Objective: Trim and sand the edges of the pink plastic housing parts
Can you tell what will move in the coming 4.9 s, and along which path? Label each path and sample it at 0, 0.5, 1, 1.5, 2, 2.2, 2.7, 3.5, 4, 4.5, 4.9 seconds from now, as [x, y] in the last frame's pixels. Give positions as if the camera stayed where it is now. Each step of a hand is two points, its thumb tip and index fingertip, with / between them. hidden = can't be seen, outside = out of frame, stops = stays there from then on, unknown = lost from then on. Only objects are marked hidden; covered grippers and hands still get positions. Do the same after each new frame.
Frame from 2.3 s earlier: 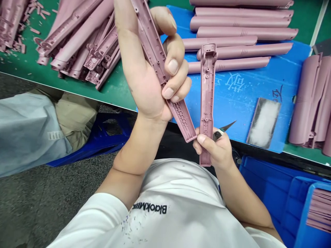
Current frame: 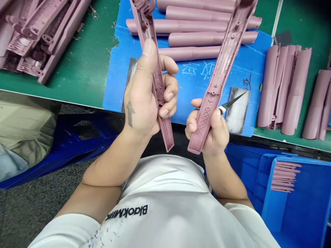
craft knife: [226, 107] [211, 106] [205, 106] [197, 116] [201, 122] [201, 122] [200, 125] [192, 117] [189, 124] [190, 120] [185, 120]
pink housing half with forked hinge end: [156, 76] [153, 80] [156, 85] [150, 71] [152, 72] [153, 73] [152, 69] [172, 83] [169, 87] [169, 82] [167, 79]
pink housing half with capped end: [220, 79] [199, 99] [193, 101] [185, 97] [189, 90] [189, 89] [191, 87] [192, 60] [190, 74] [188, 67] [181, 70]
left hand: [138, 17]/[176, 72] [133, 28]/[161, 56] [130, 34]/[160, 59] [109, 1]/[148, 32] [123, 8]/[154, 29] [121, 12]/[153, 26] [121, 8]/[157, 24] [175, 46]/[190, 78] [169, 40]/[187, 68] [167, 40]/[186, 61] [169, 39]/[185, 66]
right hand: [217, 106]/[188, 101] [206, 102]/[182, 102] [200, 104]/[175, 105] [170, 134]/[173, 130] [175, 130]/[169, 140] [175, 132]/[168, 140] [174, 134]/[169, 143] [180, 116]/[190, 87] [178, 124]/[186, 97] [179, 120]/[184, 96] [177, 120]/[180, 97]

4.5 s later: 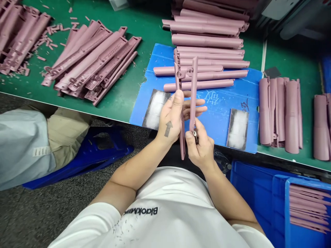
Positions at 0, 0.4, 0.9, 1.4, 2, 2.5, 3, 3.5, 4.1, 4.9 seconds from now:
craft knife: [195, 134] [191, 134] [187, 146] [289, 121] [233, 112] [224, 123] [244, 125] [212, 132] [216, 131] [230, 119]
pink housing half with forked hinge end: [180, 107] [179, 105] [173, 115] [277, 111] hidden hidden hidden hidden hidden hidden
pink housing half with capped end: [193, 96] [188, 98] [180, 114] [290, 109] hidden hidden hidden hidden hidden hidden
pink housing half with capped end: [201, 85] [201, 85] [201, 85] [198, 85] [226, 52] [182, 86] [165, 96] [173, 93] [184, 94] [196, 145]
pink housing half with forked hinge end: hidden hidden hidden [197, 88] [214, 62] [208, 92] [227, 99] [194, 114] [182, 105] [197, 150]
left hand: [181, 86]/[192, 94] [182, 86]/[191, 97] [162, 61]/[186, 84] [201, 93]/[202, 85] [213, 90]/[213, 90] [194, 84]/[188, 94] [173, 87]/[172, 97] [186, 80]/[182, 95] [160, 76]/[186, 84] [195, 163]/[190, 157]
right hand: [186, 134]/[190, 116] [185, 134]/[187, 116] [175, 148]/[176, 129] [280, 123]/[289, 125] [209, 112]/[213, 102] [205, 124]/[208, 126] [226, 122]/[218, 124] [200, 134]/[189, 135] [199, 136]/[198, 136] [223, 135]/[219, 114]

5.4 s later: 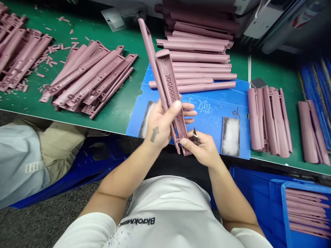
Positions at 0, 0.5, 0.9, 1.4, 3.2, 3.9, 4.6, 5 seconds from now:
craft knife: [195, 137] [197, 135] [194, 135] [219, 131] [194, 137] [190, 136] [189, 136] [198, 134]
pink housing half with capped end: [161, 90] [144, 93] [140, 95] [162, 113] hidden [172, 77] [181, 79] [164, 78]
pink housing half with forked hinge end: [173, 100] [151, 90] [148, 93] [171, 104] hidden [183, 89] [191, 89] [177, 87]
left hand: [186, 97]/[179, 97] [165, 86]/[156, 86] [159, 89]/[155, 89] [131, 89]/[167, 89] unknown
right hand: [176, 141]/[179, 145] [191, 137]/[192, 134] [184, 142]/[187, 133] [203, 134]/[203, 127] [194, 139]/[193, 136] [192, 138]/[190, 134] [193, 136]/[190, 133] [197, 135]/[195, 131]

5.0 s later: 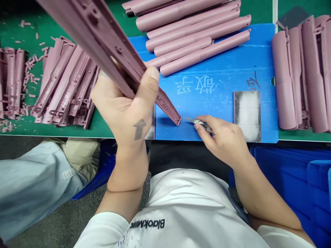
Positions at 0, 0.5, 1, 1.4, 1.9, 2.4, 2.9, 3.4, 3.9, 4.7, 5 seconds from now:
craft knife: [200, 123] [206, 126] [211, 124] [209, 122] [218, 120] [225, 119] [226, 119] [234, 115] [234, 116] [224, 115] [222, 104]
pink housing half with capped end: [103, 59] [83, 84] [93, 83] [101, 88] [115, 95] [121, 96] [125, 100] [48, 87] [9, 89] outside [53, 105]
pink housing half with forked hinge end: [137, 69] [125, 99] [129, 99] [134, 99] [133, 99] [135, 98] [137, 99] [110, 97] [96, 97] [93, 108] [118, 101]
left hand: [160, 65]/[160, 74] [108, 78]/[117, 88] [125, 78]/[126, 96] [129, 80]/[130, 97] [131, 78]/[133, 95] [134, 77]/[134, 97] [137, 79]/[139, 92] [74, 65]/[99, 82] [57, 68]/[89, 83] [55, 83]/[83, 91] [108, 89]/[120, 92]
right hand: [198, 125]/[196, 119] [184, 133]/[179, 133] [183, 133]/[179, 133] [184, 130]/[185, 134] [179, 134]/[183, 132] [179, 137]/[179, 130] [181, 136]/[178, 131] [191, 128]/[186, 125] [194, 125]/[189, 123] [193, 123]/[196, 118] [205, 109]/[207, 104]

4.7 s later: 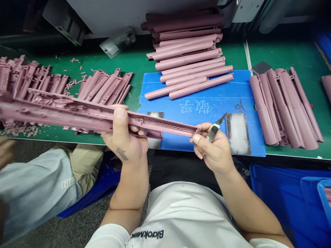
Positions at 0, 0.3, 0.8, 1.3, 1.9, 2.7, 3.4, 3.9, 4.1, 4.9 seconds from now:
craft knife: [215, 128] [215, 121] [176, 141] [174, 141] [174, 136] [211, 120] [193, 141] [192, 141] [189, 143] [191, 151]
pink housing half with capped end: [88, 123] [109, 116] [126, 107] [129, 105] [136, 104] [139, 102] [182, 112] [183, 113] [177, 118] [177, 126]
pink housing half with forked hinge end: [132, 118] [144, 115] [151, 113] [152, 110] [157, 109] [169, 124] [172, 129] [176, 129] [173, 132] [174, 143]
left hand: [122, 104]/[128, 109] [142, 108]/[145, 110] [163, 110]/[163, 112] [163, 104]/[164, 110] [162, 105]/[160, 110] [164, 106]/[167, 111] [173, 114]/[183, 120] [175, 116]/[185, 118] [173, 118]/[184, 119] [156, 124]/[181, 115]
right hand: [193, 133]/[196, 131] [202, 124]/[204, 121] [176, 143]/[179, 140] [176, 142]/[179, 142] [177, 138]/[180, 137] [189, 131]/[195, 127] [187, 139]/[188, 121] [186, 139]/[187, 121] [184, 141]/[184, 123] [179, 152]/[176, 133]

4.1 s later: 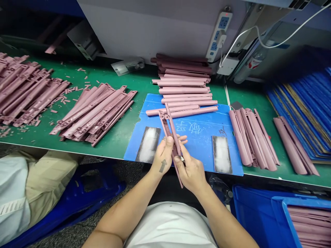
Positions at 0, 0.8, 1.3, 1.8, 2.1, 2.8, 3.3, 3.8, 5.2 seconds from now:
craft knife: [182, 159] [184, 167] [175, 172] [180, 170] [178, 170] [175, 177] [186, 171] [239, 140] [203, 136]
pink housing half with capped end: [174, 136] [173, 143] [165, 151] [167, 148] [167, 145] [164, 150] [179, 145] [237, 129] hidden
pink housing half with forked hinge end: [171, 148] [170, 158] [163, 158] [163, 161] [160, 164] [159, 157] [175, 149] [231, 131] hidden
pink housing half with capped end: [194, 112] [194, 112] [194, 112] [194, 112] [194, 112] [194, 112] [194, 112] [193, 112] [136, 142]
left hand: [172, 136]/[180, 137] [159, 139]/[178, 134] [147, 125]/[160, 123] [154, 127]/[157, 123] [145, 127]/[156, 119] [149, 128]/[159, 123] [162, 118]/[179, 128] [177, 113]/[177, 108] [133, 122]/[145, 130]
right hand: [178, 157]/[179, 140] [174, 167]/[171, 149] [168, 171]/[167, 154] [172, 168]/[168, 160] [172, 168]/[168, 159] [164, 176]/[163, 166] [174, 168]/[178, 155] [234, 140]/[241, 139] [197, 135]/[198, 143]

